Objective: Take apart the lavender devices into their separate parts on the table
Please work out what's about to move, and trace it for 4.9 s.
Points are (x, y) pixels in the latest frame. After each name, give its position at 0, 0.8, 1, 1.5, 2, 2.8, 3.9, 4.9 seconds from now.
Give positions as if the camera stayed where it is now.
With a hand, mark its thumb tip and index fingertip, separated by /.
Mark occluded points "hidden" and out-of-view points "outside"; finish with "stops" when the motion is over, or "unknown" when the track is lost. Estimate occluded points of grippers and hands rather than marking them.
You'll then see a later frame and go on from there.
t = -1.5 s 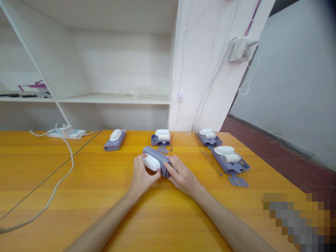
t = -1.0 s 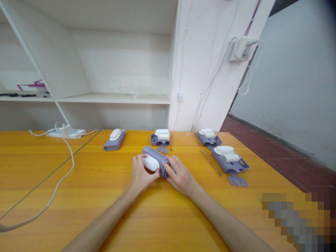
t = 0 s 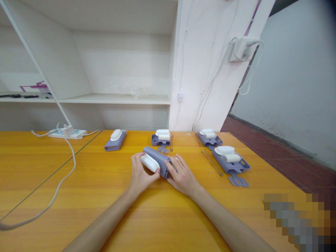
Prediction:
lavender perforated housing: (154, 156) (152, 174) (150, 173) (150, 173) (143, 165) (152, 164) (147, 163) (152, 165)
white oval brush: (150, 163) (153, 167) (157, 169) (167, 170) (169, 164) (173, 166) (173, 161) (173, 161)
lavender end cap: (165, 171) (164, 173) (163, 175) (163, 175) (161, 172) (162, 166) (161, 178) (164, 178)
left hand: (157, 168)/(146, 155) (159, 173)/(149, 156) (162, 178)/(154, 160) (166, 182)/(165, 163) (166, 180)/(164, 162) (160, 174)/(155, 158) (157, 166)/(150, 158) (153, 161)/(148, 157)
right hand: (169, 175)/(165, 162) (162, 188)/(164, 164) (165, 185)/(164, 163) (169, 177)/(164, 164) (171, 170)/(169, 160) (170, 169)/(171, 161) (161, 182)/(160, 168) (164, 180)/(162, 167)

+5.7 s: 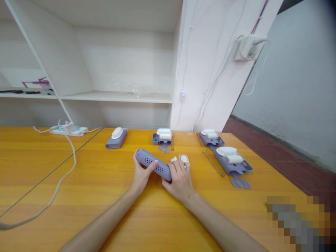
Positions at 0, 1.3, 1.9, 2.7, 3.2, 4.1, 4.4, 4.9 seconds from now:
lavender perforated housing: (151, 163) (153, 164) (151, 163) (144, 158) (146, 160) (151, 162) (151, 162) (148, 161)
lavender end cap: (167, 175) (168, 178) (166, 178) (162, 177) (166, 173) (168, 173) (168, 173) (178, 162)
left hand: (154, 160)/(140, 150) (156, 161)/(141, 151) (157, 162)/(142, 149) (146, 155)/(137, 151) (147, 154)/(136, 150) (154, 160)/(143, 153) (153, 159)/(142, 153) unknown
right hand: (165, 176)/(167, 167) (167, 179)/(165, 165) (165, 178)/(165, 165) (163, 178)/(161, 166) (166, 175)/(164, 163) (167, 176)/(164, 163) (166, 175)/(165, 163) (176, 164)/(180, 155)

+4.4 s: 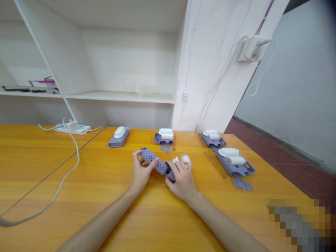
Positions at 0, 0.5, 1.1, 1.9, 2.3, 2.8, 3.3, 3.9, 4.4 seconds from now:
lavender perforated housing: (154, 161) (151, 160) (148, 158) (152, 156) (150, 157) (143, 161) stops
lavender end cap: (170, 173) (180, 162) (180, 161) (179, 162) (178, 162) (170, 165) (167, 169) (165, 166) (169, 170)
flat lavender slotted plate: hidden (158, 139) (184, 133) (169, 131) (171, 133) (147, 171) (158, 198) (161, 182) (185, 158)
long metal coil spring: hidden (169, 148) (179, 146) (175, 145) (175, 146) (158, 165) (160, 183) (159, 175) (172, 164)
right hand: (168, 175)/(167, 162) (178, 163)/(182, 155) (178, 164)/(182, 156) (178, 164)/(182, 156) (177, 165)/(180, 157) (173, 170)/(171, 160) (171, 174)/(165, 163) (168, 173)/(167, 163) (174, 170)/(183, 157)

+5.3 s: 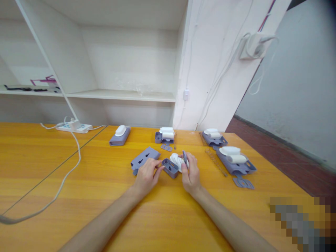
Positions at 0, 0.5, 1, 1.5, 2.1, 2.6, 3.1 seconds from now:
flat lavender slotted plate: (185, 158) (186, 159) (187, 160) (184, 162) (181, 165) stops
long metal coil spring: (171, 162) (171, 162) (165, 160) (164, 158) stops
right hand: (183, 165)/(182, 153) (186, 163)/(183, 157) (186, 166)/(184, 157) (180, 162)/(179, 156) (178, 161)/(176, 161) stops

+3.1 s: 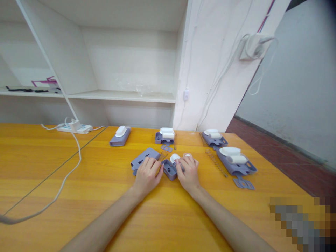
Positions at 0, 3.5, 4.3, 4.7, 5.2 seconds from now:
left hand: (161, 166)/(160, 167) (167, 177)/(168, 177) stops

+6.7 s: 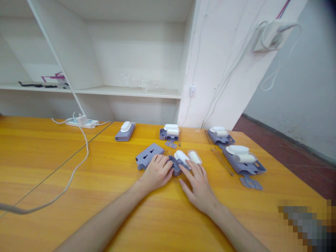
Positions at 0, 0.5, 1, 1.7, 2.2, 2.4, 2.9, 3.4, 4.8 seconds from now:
lavender perforated housing: (149, 155) (149, 155) (149, 155) (149, 155) (148, 154) (152, 152) (146, 152) (115, 158) (108, 159)
left hand: (172, 169)/(172, 166) (172, 169)/(172, 166) (173, 170)/(172, 166) (175, 172)/(174, 165) (171, 166)/(169, 158) (161, 157)/(157, 152) (151, 155)/(147, 146) (120, 159)/(113, 153) (173, 171)/(176, 172)
right hand: (183, 181)/(179, 167) (183, 181)/(179, 166) (183, 181)/(179, 166) (187, 175)/(186, 164) (188, 175)/(186, 164) (188, 176)/(185, 163) (188, 176)/(186, 164) (188, 176)/(186, 164) (185, 182)/(180, 169)

